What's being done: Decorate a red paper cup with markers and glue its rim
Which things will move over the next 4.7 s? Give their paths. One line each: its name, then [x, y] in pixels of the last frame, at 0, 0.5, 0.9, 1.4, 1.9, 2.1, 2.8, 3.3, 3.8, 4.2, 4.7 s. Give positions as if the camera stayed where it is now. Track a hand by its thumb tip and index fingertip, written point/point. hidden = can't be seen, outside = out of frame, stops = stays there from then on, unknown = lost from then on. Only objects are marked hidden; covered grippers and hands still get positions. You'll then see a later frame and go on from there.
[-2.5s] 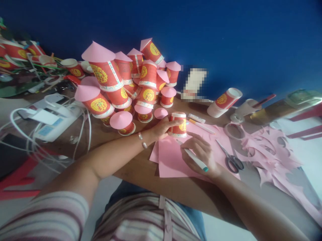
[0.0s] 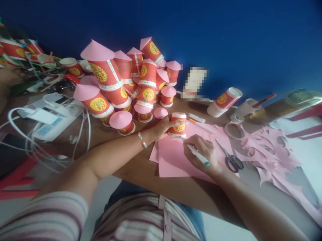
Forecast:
white marker with green end: [198, 155] [199, 155] [196, 155] [196, 157] [196, 157] [194, 157] [193, 159] [193, 157] [195, 155] stops
left hand: [184, 122]/[184, 119] [184, 122]/[184, 120] [185, 123]/[185, 119] [185, 125]/[187, 117] [181, 119]/[185, 112] [180, 117]/[185, 116] [184, 120]/[185, 121] [184, 119]/[184, 119] [184, 119]/[185, 117] stops
right hand: [189, 144]/[185, 147] [189, 143]/[187, 147] [187, 144]/[185, 147] [186, 145]/[183, 148] [185, 145]/[183, 145] [184, 145]/[182, 145] [183, 149]/[181, 149] [184, 147]/[182, 148] [185, 145]/[183, 146] stops

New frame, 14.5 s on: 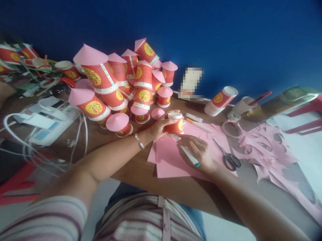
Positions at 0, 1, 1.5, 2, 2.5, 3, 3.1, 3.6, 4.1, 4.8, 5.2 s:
left hand: [177, 120]/[181, 111] [179, 118]/[179, 117] [176, 118]/[180, 113] [182, 122]/[183, 119] [181, 123]/[181, 120] [181, 123]/[182, 118] [181, 123]/[182, 118] [181, 123]/[182, 118] [180, 121]/[182, 118] stops
right hand: [180, 145]/[177, 145] [182, 145]/[179, 145] [180, 146]/[177, 145] [182, 146]/[177, 144] [183, 142]/[178, 141] [184, 142]/[182, 143] [185, 141]/[181, 141] [185, 141]/[181, 141] [185, 141]/[182, 142] [184, 143]/[181, 144] [183, 146]/[178, 144]

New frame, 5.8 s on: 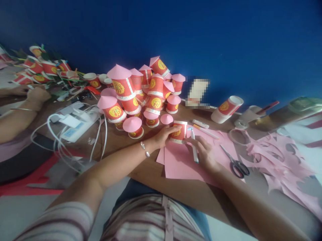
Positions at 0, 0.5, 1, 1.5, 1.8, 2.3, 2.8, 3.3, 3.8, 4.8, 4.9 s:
white marker with green end: [194, 147] [195, 147] [194, 144] [196, 146] [199, 153] [198, 157] [201, 154] stops
left hand: [182, 127]/[184, 129] [179, 125]/[181, 127] [180, 123]/[178, 124] [181, 124]/[180, 124] [181, 125]/[179, 125] [181, 126]/[181, 124] [186, 125]/[187, 123] stops

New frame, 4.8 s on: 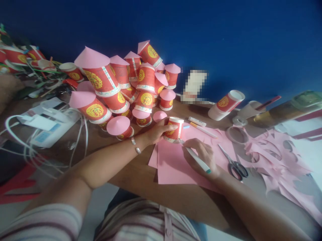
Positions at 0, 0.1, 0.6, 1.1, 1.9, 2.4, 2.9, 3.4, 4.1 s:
white marker with green end: [198, 159] [197, 158] [195, 156] [197, 159] [195, 157] [193, 161] [192, 163] [191, 160] [191, 160]

